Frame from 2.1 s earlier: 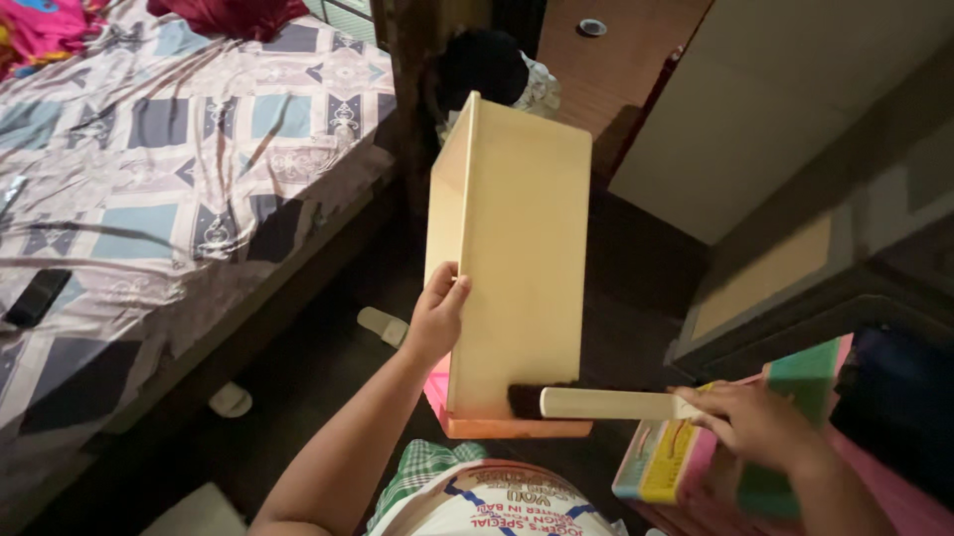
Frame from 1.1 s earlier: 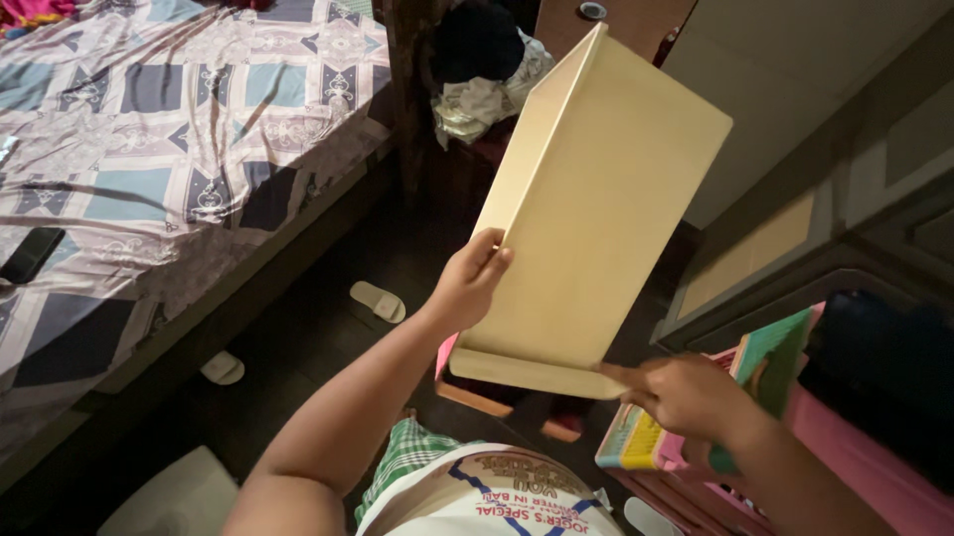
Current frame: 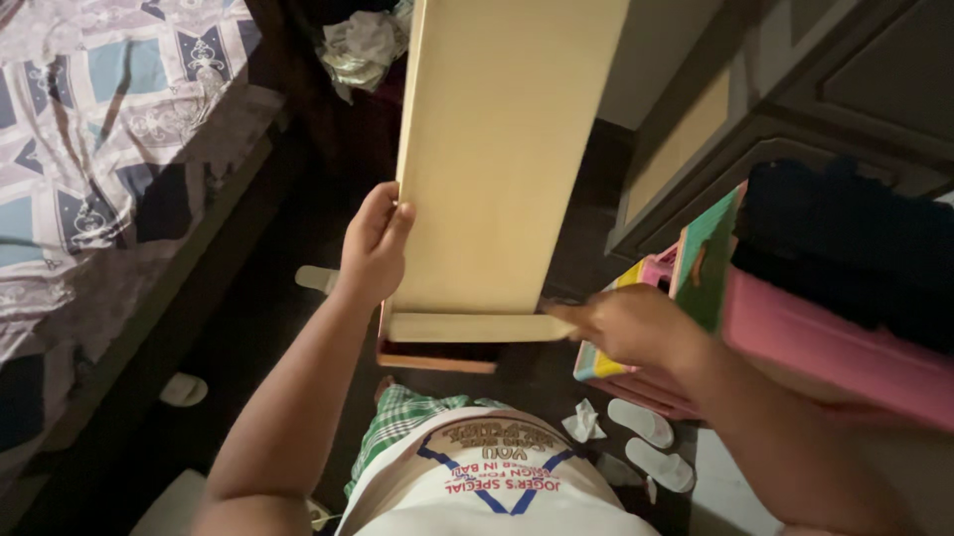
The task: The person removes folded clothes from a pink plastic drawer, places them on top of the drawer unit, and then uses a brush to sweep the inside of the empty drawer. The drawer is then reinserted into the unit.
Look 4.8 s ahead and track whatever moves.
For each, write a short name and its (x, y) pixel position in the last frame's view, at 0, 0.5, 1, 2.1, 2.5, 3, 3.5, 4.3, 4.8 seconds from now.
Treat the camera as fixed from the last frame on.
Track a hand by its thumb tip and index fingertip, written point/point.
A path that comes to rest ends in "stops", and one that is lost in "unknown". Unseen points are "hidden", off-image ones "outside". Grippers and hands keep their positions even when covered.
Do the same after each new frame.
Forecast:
cream plastic drawer with pink and orange front: (495, 156) (471, 170) (465, 179) (484, 233) (510, 234) (520, 228) (509, 247) (476, 289) (464, 288)
cream hand brush with dark bristles: (499, 329) (590, 287) (529, 336) (711, 173) (713, 166) (742, 152) (636, 183) (615, 275) (599, 263)
left hand: (409, 207)/(417, 198) (403, 200)/(413, 195) (407, 205)/(417, 202) (427, 244)/(436, 242) (451, 277)/(456, 266) (507, 259)/(538, 208) (484, 226)/(497, 213) (429, 297)/(441, 276) (425, 304)/(448, 278)
right hand: (581, 337)/(551, 307) (680, 327)/(658, 295) (623, 336)/(613, 322) (713, 243)/(720, 237) (685, 185)/(661, 183) (707, 198)/(682, 197) (644, 269)/(636, 261) (632, 341)/(630, 336) (620, 328)/(618, 328)

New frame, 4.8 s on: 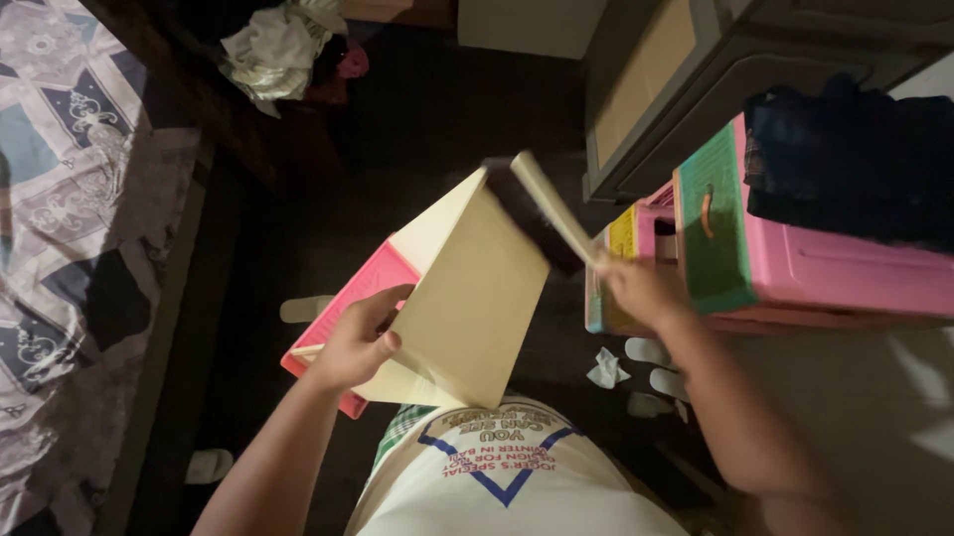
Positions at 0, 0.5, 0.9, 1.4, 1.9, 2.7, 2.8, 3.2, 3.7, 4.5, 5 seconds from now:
cream plastic drawer with pink and orange front: (432, 302) (434, 302) (422, 299) (428, 298) (430, 297) (445, 281) (448, 284) (441, 269) (460, 255) (448, 263) (464, 265)
cream hand brush with dark bristles: (559, 223) (511, 267) (500, 262) (503, 209) (500, 254) (494, 209) (500, 177) (485, 264) (473, 250) (524, 265) (519, 294)
left hand: (397, 339)/(413, 294) (395, 310)/(419, 281) (431, 299)/(431, 273) (468, 310)/(455, 279) (463, 288)/(446, 264) (458, 272)/(448, 250) (456, 273)/(451, 252) (409, 224)/(428, 220) (415, 211)/(425, 192) (394, 233)/(407, 211) (412, 280)/(413, 254)
right hand: (597, 282)/(595, 281) (566, 306)/(548, 289) (535, 324)/(519, 298) (500, 224)/(496, 234) (506, 286)/(506, 300) (511, 249)/(507, 257) (508, 215)/(504, 224) (527, 318)/(518, 308) (552, 337)/(544, 295) (568, 337)/(563, 302) (610, 348)/(595, 323)

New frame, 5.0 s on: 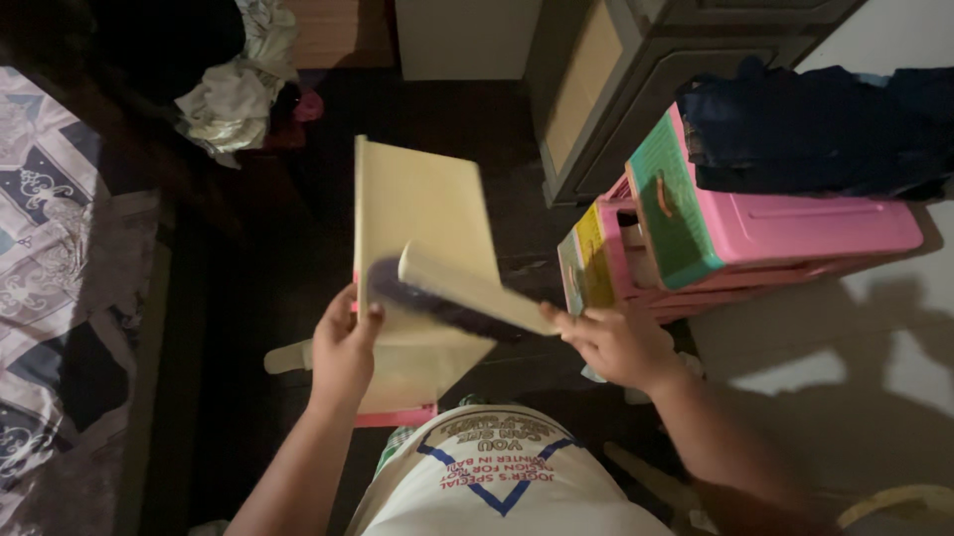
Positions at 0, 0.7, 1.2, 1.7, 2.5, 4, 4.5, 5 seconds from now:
cream plastic drawer with pink and orange front: (422, 283) (425, 310) (426, 318) (423, 323) (408, 328) (427, 326) (413, 307) (416, 300)
cream hand brush with dark bristles: (480, 301) (468, 350) (505, 325) (484, 262) (468, 271) (479, 245) (485, 247) (498, 250)
left hand: (374, 305)/(372, 281) (409, 353)/(405, 322) (458, 361)/(439, 320) (460, 370)/(443, 321) (445, 354)/(424, 312) (453, 349)/(438, 312) (374, 314)/(370, 278) (351, 318)/(366, 276)
right hand: (574, 335)/(554, 314) (557, 388)/(539, 370) (542, 367)/(524, 363) (507, 305)/(495, 301) (496, 311)/(491, 311) (498, 283)/(494, 288) (536, 297)/(520, 277) (563, 316)/(545, 286)

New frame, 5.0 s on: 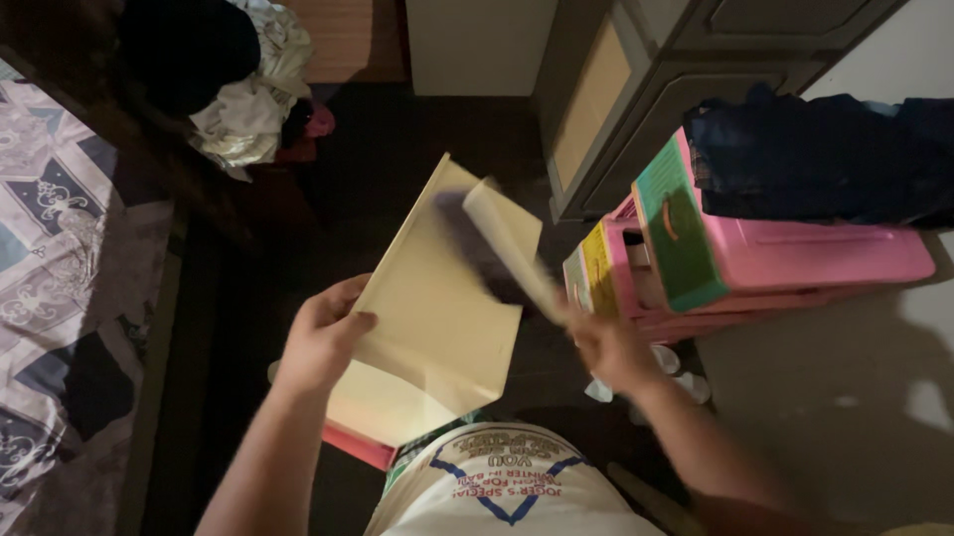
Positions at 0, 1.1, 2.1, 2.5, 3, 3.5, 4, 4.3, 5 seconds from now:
cream plastic drawer with pink and orange front: (432, 305) (432, 384) (437, 344) (425, 352) (410, 365) (394, 367) (393, 342) (408, 346) (415, 330)
cream hand brush with dark bristles: (514, 261) (538, 204) (566, 227) (480, 352) (490, 361) (523, 360) (485, 313) (493, 324) (479, 281)
left hand: (368, 319)/(385, 280) (310, 343)/(326, 327) (410, 342)/(392, 329) (406, 341)/(393, 335) (404, 345)/(393, 336) (435, 332)/(413, 336) (465, 359)/(455, 362) (454, 353)/(432, 357) (448, 362)/(434, 359)
right hand: (577, 329)/(560, 298) (536, 253)/(533, 272) (581, 297)/(575, 283) (566, 397)/(547, 367) (574, 402)/(554, 385) (562, 390)/(561, 406) (499, 317)/(498, 329) (517, 345)/(519, 363) (499, 304)/(494, 314)

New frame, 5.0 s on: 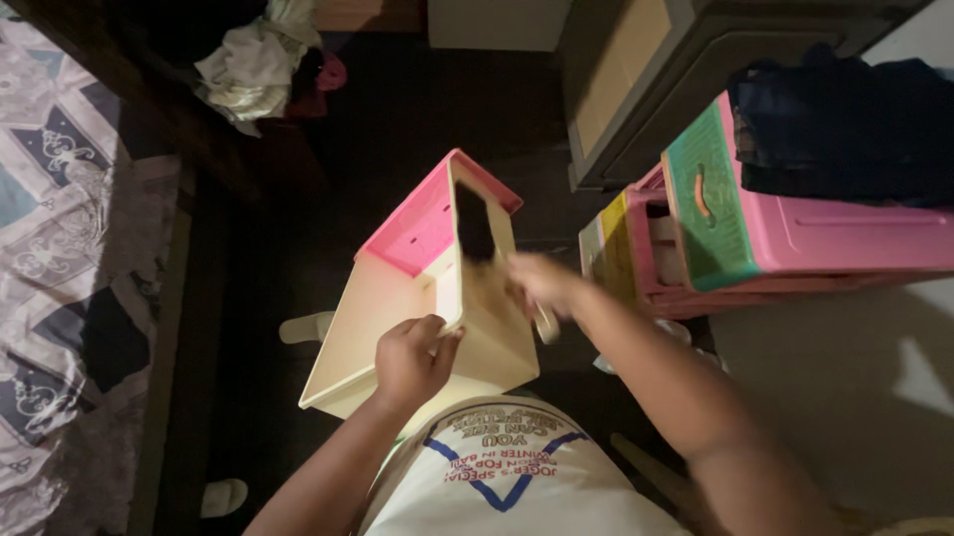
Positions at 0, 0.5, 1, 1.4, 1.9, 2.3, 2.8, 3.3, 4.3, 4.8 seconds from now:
cream plastic drawer with pink and orange front: (425, 298) (418, 298) (402, 325) (418, 299) (384, 285) (361, 130) (334, 89) (386, 129) (426, 278) (475, 303)
cream hand brush with dark bristles: (492, 246) (480, 216) (495, 315) (466, 247) (524, 236) (484, 239) (474, 233) (672, 68) (702, 92) (536, 199)
left hand: (459, 332)/(444, 329) (462, 349)/(448, 347) (373, 296)/(366, 305) (353, 265)/(344, 274) (298, 201)/(289, 220) (109, 148)/(169, 172) (58, 201)/(148, 186) (98, 233)/(167, 222) (240, 270)/(261, 267) (424, 329)/(414, 308)
right hand: (511, 270)/(506, 281) (495, 252)/(492, 258) (550, 359)/(540, 359) (554, 312)/(536, 279) (570, 307)/(562, 270) (553, 311)/(544, 276) (514, 304)/(507, 281) (621, 163)/(625, 140) (628, 211)/(655, 194) (600, 248)/(622, 235)

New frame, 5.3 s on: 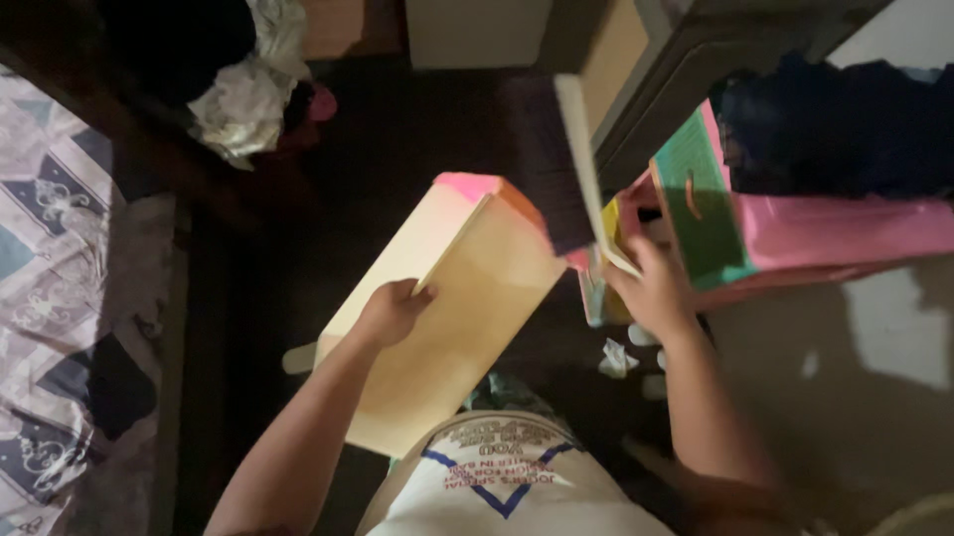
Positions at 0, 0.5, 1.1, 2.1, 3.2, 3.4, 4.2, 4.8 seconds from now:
cream plastic drawer with pink and orange front: (440, 310) (421, 295) (430, 293) (415, 295) (423, 287) (433, 282) (428, 271) (414, 236)
cream hand brush with dark bristles: (574, 186) (513, 265) (521, 240) (520, 238) (517, 232) (572, 258) (604, 265) (607, 182)
left hand: (435, 290)/(426, 306) (423, 269)/(413, 284) (429, 275)/(431, 280) (426, 272)/(427, 273) (440, 264)/(434, 265) (443, 264)/(432, 261) (383, 252)/(394, 250) (330, 252)/(349, 253)
right hand: (602, 270)/(619, 253) (569, 328)/(567, 291) (569, 305)/(565, 269) (566, 302)/(561, 264) (574, 309)/(571, 272) (603, 312)/(604, 277) (614, 331)/(626, 296) (592, 272)/(605, 234)

